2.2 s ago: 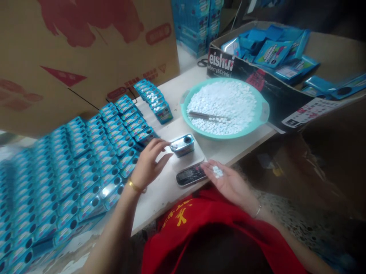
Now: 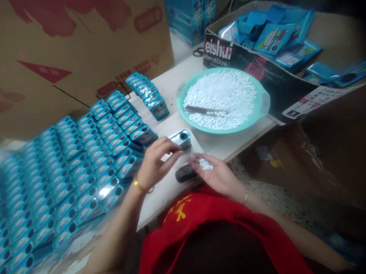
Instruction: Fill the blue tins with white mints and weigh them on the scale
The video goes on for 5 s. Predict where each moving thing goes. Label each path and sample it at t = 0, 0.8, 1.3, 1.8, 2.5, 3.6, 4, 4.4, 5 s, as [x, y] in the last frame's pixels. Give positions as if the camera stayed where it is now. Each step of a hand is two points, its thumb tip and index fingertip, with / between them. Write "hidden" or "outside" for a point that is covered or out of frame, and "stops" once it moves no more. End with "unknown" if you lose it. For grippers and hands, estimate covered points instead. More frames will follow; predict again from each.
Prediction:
blue mint tin: [180, 141] [184, 149] [181, 151] [177, 142] [178, 143] [154, 136] [142, 140] hidden hidden
blue mint tin: [160, 111] [160, 111] [160, 111] [160, 111] [160, 111] [160, 111] [160, 111] [151, 104] [164, 122]
handful of white mints: [206, 164] [203, 160] [201, 159] [216, 160] [219, 161] [209, 162] [206, 164] hidden hidden
left hand: [184, 154]/[184, 151] [180, 156]/[190, 145] [179, 157]/[182, 145] [183, 149]/[175, 137] [158, 145]/[157, 139] [158, 143]/[147, 130] [144, 145]/[137, 137] [156, 104]/[158, 103] unknown
right hand: [203, 156]/[197, 154] [201, 148]/[196, 142] [199, 150]/[197, 145] [215, 153]/[211, 149] [218, 154]/[213, 149] [207, 155]/[202, 150] [203, 156]/[199, 152] [203, 151]/[201, 148] [216, 117]/[206, 113]

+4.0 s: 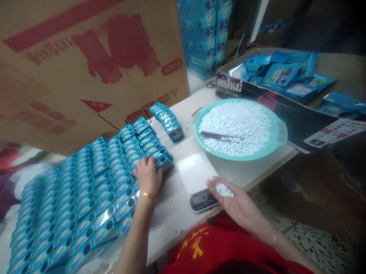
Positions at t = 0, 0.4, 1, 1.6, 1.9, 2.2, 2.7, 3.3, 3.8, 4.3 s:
blue mint tin: [176, 133] [170, 128] [181, 144] [196, 166] stops
handful of white mints: [224, 190] hidden hidden [242, 205] [241, 204] [238, 201] [226, 194] [236, 210] [248, 224] [232, 208]
left hand: [162, 165]/[157, 158] [175, 128]/[177, 127] unknown
right hand: [221, 181]/[216, 177] [222, 176]/[219, 174] [234, 146]/[223, 140] [238, 195]/[233, 190] [238, 195]/[232, 188] [234, 191]/[229, 186] [223, 184]/[217, 180] [229, 196]/[220, 191] [237, 210]/[229, 206] [225, 195]/[217, 189]

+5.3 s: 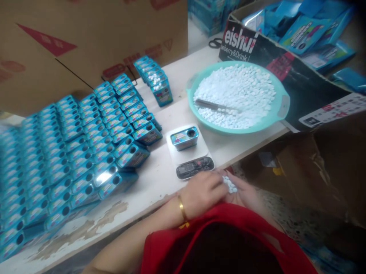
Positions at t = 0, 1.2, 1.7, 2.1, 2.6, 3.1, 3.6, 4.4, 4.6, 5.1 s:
blue mint tin: [185, 138] [185, 138] [145, 160] [137, 162] stops
blue mint tin: [164, 95] [164, 95] [164, 95] [164, 95] [162, 92] [188, 135] [184, 138] stops
handful of white mints: hidden [229, 180] [222, 181] [217, 177] [224, 172] [226, 178] [231, 188] [224, 184] [222, 181] [217, 176]
left hand: [225, 189]/[225, 185] [176, 138]/[175, 133] [149, 166]/[147, 156] [151, 128]/[150, 116] [165, 94]/[164, 96] [192, 138]/[189, 138] [228, 189]/[226, 184] [219, 185]/[219, 184] [219, 184]/[219, 181] [179, 156]/[178, 142]

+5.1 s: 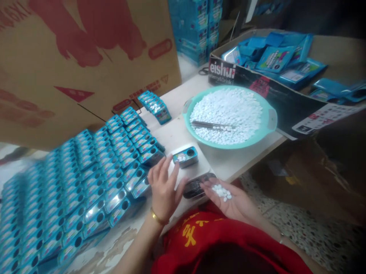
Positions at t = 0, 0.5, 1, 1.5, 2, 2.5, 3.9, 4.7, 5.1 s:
blue mint tin: [185, 158] [185, 158] [186, 155] [156, 127] stops
blue mint tin: [164, 116] [164, 116] [164, 116] [164, 116] [163, 110] [188, 154] [186, 157] stops
handful of white mints: [222, 193] [225, 190] [226, 188] [223, 184] [225, 181] [226, 191] [236, 209] [223, 189] [223, 187]
left hand: [183, 175]/[180, 163] [185, 170]/[181, 155] [194, 160]/[189, 145] [160, 124]/[156, 119] [164, 105]/[164, 107] [190, 155]/[187, 157] [234, 204]/[231, 204] [188, 173]/[184, 157] [192, 162]/[188, 148]
right hand: [217, 181]/[211, 180] [219, 179]/[213, 177] [221, 178]/[215, 176] [217, 174]/[213, 173] [219, 170]/[213, 170] [221, 180]/[213, 178] [223, 192]/[224, 189] [217, 179]/[212, 177] [218, 177]/[212, 176]

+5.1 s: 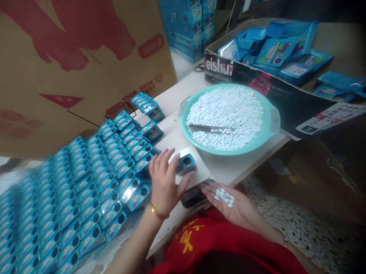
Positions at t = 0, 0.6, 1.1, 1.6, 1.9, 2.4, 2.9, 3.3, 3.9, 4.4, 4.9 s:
blue mint tin: [184, 164] [139, 117] [142, 120] [146, 123] stops
blue mint tin: [156, 114] [156, 114] [153, 112] [154, 106] [187, 162] [184, 167] [184, 167] [184, 167] [194, 131] [194, 120] [182, 163]
handful of white mints: [225, 197] [222, 191] [220, 188] [225, 188] [229, 199] [244, 218] [247, 226] [231, 208] [220, 147] [216, 127] [228, 144]
left hand: [190, 173]/[185, 159] [141, 117]/[137, 109] [152, 111]/[151, 107] [155, 110]/[154, 111] [190, 165]/[183, 166] [237, 218]/[236, 211] [239, 223]/[236, 217] [218, 211]/[209, 196] [190, 142]/[192, 128] [194, 132]/[201, 122] [181, 171]/[173, 159]
right hand: [219, 187]/[212, 185] [215, 180]/[210, 179] [213, 177]/[208, 177] [219, 177]/[212, 177] [223, 186]/[215, 184] [231, 198]/[227, 198] [234, 206]/[232, 205] [225, 195]/[219, 191] [222, 136]/[219, 131] [216, 118]/[216, 115] [230, 135]/[224, 128]

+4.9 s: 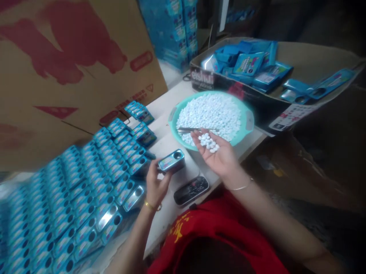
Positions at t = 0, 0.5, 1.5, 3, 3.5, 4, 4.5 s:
blue mint tin: [172, 162] [175, 164] [175, 164] [175, 164] [175, 164] [175, 164] [164, 149]
handful of white mints: [209, 142] [213, 182] [210, 188] [219, 192] [207, 196] [206, 193] [207, 191]
left hand: [171, 169]/[164, 160] [194, 197]/[196, 185] [196, 186]/[197, 183] [143, 173]/[145, 171] [190, 188]/[193, 184] [186, 176]/[187, 175] [165, 153]/[162, 143]
right hand: [210, 135]/[205, 129] [213, 174]/[204, 168] [208, 179]/[202, 176] [215, 184]/[207, 179] [204, 185]/[196, 181] [201, 181]/[194, 178] [201, 181]/[194, 178]

